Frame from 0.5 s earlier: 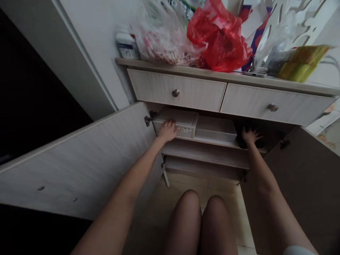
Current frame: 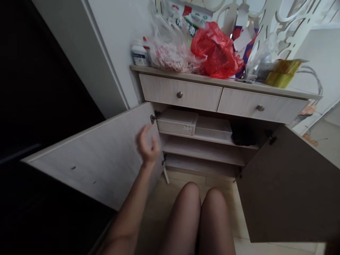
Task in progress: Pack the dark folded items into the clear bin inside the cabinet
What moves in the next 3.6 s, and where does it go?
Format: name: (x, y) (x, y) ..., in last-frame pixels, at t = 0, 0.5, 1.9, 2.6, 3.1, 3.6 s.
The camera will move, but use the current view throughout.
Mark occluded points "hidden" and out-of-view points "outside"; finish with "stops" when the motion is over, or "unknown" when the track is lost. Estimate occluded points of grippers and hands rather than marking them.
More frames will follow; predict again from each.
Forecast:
light wood cabinet door: (109, 156) hidden (181, 141) (180, 140) (181, 141) (179, 144)
light wood cabinet door: (287, 191) (284, 194) (242, 150) (241, 149) (243, 149) (244, 153)

